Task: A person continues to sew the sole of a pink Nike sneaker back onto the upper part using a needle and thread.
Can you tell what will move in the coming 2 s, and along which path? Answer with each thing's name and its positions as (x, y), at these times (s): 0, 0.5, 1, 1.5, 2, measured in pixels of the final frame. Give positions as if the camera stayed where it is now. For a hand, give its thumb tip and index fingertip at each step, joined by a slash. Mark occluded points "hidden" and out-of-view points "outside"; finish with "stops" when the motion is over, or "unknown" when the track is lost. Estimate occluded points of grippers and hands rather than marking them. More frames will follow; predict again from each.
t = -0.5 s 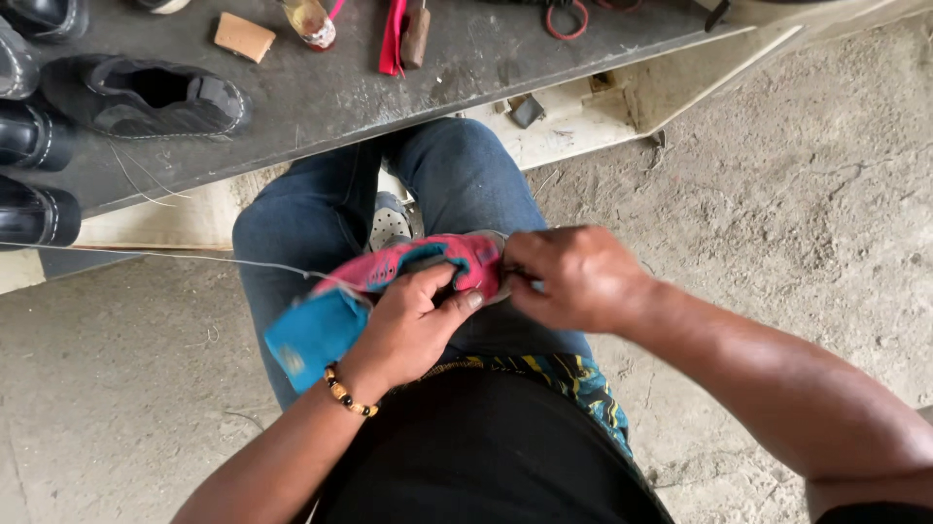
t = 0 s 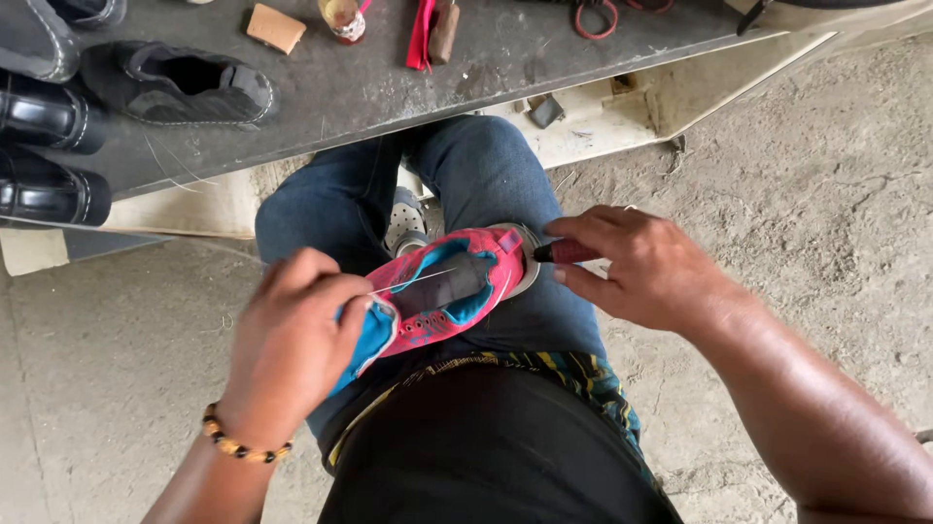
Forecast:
stitching awl with dark red handle: (563, 252) (538, 248) (581, 241) (578, 247) (576, 252)
white sewing thread: (251, 258) (270, 282) stops
left hand: (369, 302)/(370, 291) (470, 273)/(480, 274) (473, 277)/(480, 274) (470, 285)/(481, 274) (401, 291)/(414, 278)
right hand: (555, 269)/(553, 232) (535, 267)/(555, 253) (534, 263)/(600, 243) (551, 269)/(569, 247) (562, 255)/(562, 234)

